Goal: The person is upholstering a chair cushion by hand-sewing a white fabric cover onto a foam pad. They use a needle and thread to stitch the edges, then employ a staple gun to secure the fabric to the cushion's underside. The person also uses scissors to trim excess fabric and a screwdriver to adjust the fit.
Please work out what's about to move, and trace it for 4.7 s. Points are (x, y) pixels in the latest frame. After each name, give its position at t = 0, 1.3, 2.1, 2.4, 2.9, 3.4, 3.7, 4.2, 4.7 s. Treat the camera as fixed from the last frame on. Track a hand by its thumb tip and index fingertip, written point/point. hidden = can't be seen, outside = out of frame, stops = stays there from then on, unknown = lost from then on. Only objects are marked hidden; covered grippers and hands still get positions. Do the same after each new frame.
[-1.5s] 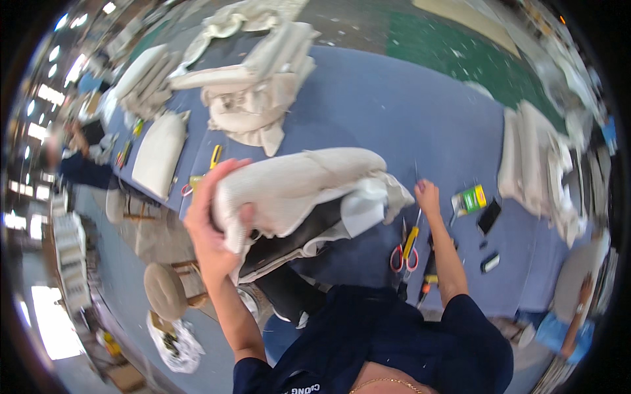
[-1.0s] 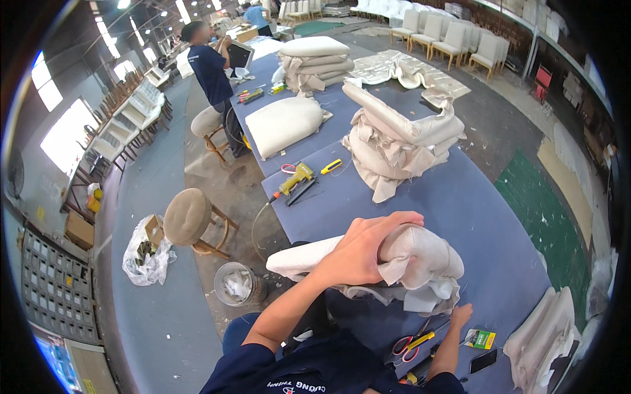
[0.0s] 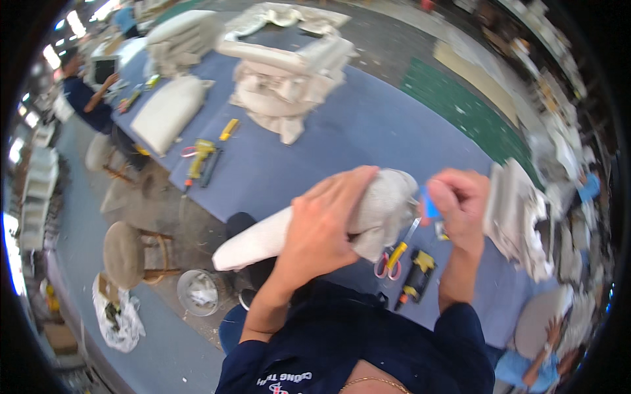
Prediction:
cream fabric-covered cushion with black underside: (320, 227) (288, 211) (284, 212) (275, 221) (307, 216) (308, 215) (322, 215) (360, 215) (345, 188)
yellow pneumatic staple gun: (417, 275) (417, 275) (424, 260) (427, 254) (410, 255) (399, 254) (408, 245) (435, 295) (426, 282)
blue-handled awl: (428, 203) (433, 205) (412, 221) stops
left hand: (377, 222)/(375, 171) (356, 186)/(348, 137) (350, 181)/(340, 124) (351, 188)/(338, 130) (328, 196)/(326, 154) (328, 203)/(328, 158) (323, 207)/(328, 157) (310, 192)/(341, 156) (354, 171)/(378, 133)
right hand: (428, 185)/(426, 198) (437, 196)/(435, 210) (415, 226)/(417, 224) (428, 236)/(429, 231) (400, 240)/(396, 210) (389, 240)/(380, 219) (384, 235)/(389, 218) (416, 300)/(427, 288) (397, 224)/(402, 217)

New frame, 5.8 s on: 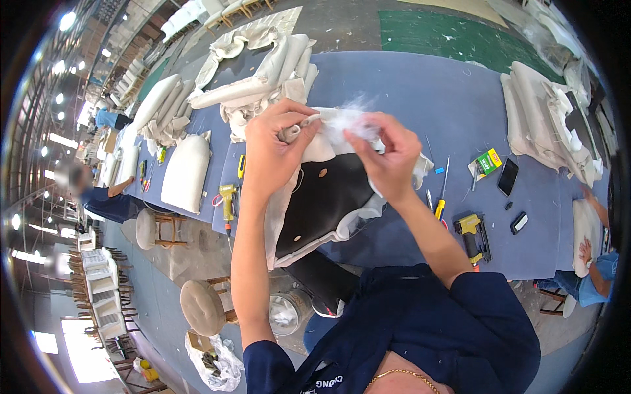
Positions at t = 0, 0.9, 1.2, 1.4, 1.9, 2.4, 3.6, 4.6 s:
cream fabric-covered cushion with black underside: (325, 187) (324, 170) (288, 198) (293, 199) (301, 194) (290, 210) (326, 184) (342, 231)
tuft of white fiber stuffing: (347, 124) (322, 148) (305, 148) (295, 140) (306, 154) (312, 157) hidden hidden
long thin metal needle: (429, 148) (430, 157) (431, 158) (431, 160) (329, 143) (338, 141) hidden hidden
left hand: (317, 126)/(314, 119) (294, 153)/(292, 135) (287, 149)/(283, 135) (283, 142)/(280, 130) (277, 151)/(275, 137) (290, 162)/(288, 147) (315, 193)/(315, 180) (377, 267)/(357, 204)
right hand: (347, 141)/(355, 124) (429, 162)/(433, 149) (423, 150)/(425, 143) (433, 159)/(430, 159) (343, 150)/(342, 146) (328, 152)/(334, 150) (335, 178)/(339, 183) (416, 248)/(424, 245)

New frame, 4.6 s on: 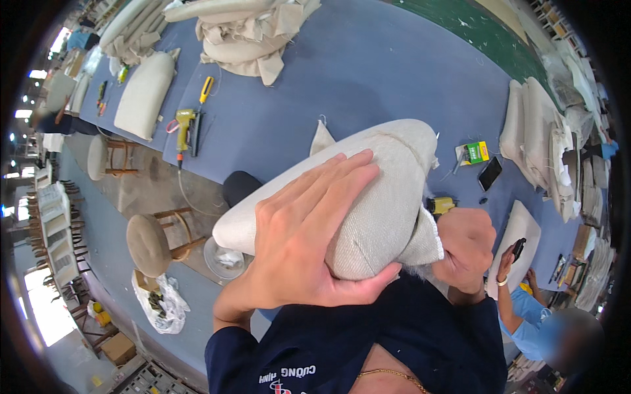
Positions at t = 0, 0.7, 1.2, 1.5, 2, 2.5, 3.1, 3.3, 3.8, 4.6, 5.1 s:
cream fabric-covered cushion with black underside: (335, 197) (397, 194) (364, 196) (357, 201) (371, 206) (378, 206) (379, 207) (377, 212) (378, 204) (381, 205) (409, 143)
left hand: (380, 258)/(376, 170) (397, 253)/(377, 159) (391, 258)/(390, 175) (394, 265)/(394, 190) (415, 277)/(409, 205) (419, 284)/(412, 215) (422, 285)/(413, 219) (427, 284)/(415, 223) (421, 280)/(419, 211) (432, 268)/(426, 211) (365, 172)/(325, 110)
right hand: (420, 236)/(432, 236) (402, 234)/(419, 232) (420, 231)/(428, 227) (418, 245)/(428, 229) (435, 266)/(447, 267) (454, 279)/(446, 257) (437, 289)/(444, 262) (444, 292)/(448, 265) (446, 276)/(451, 255) (445, 273)/(459, 253) (427, 204)/(425, 208)

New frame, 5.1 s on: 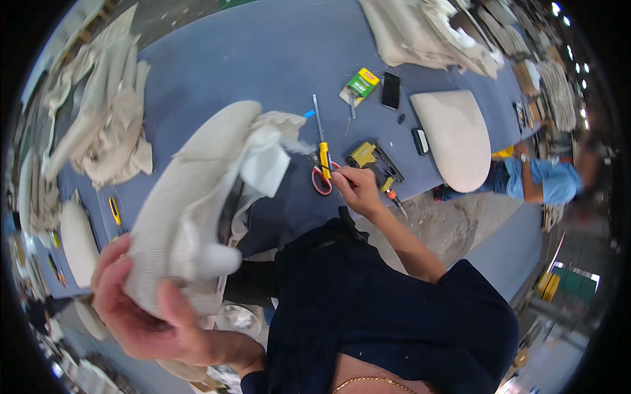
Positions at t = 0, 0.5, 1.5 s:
cream fabric-covered cushion with black underside: (202, 202) (181, 181) (180, 178)
tuft of white fiber stuffing: (217, 260) (142, 194) (117, 132)
left hand: (171, 279)/(122, 255) (81, 191)/(76, 176) (95, 140)/(73, 113)
right hand: (331, 178)/(334, 181) (335, 171)/(335, 174) (262, 120)/(263, 109)

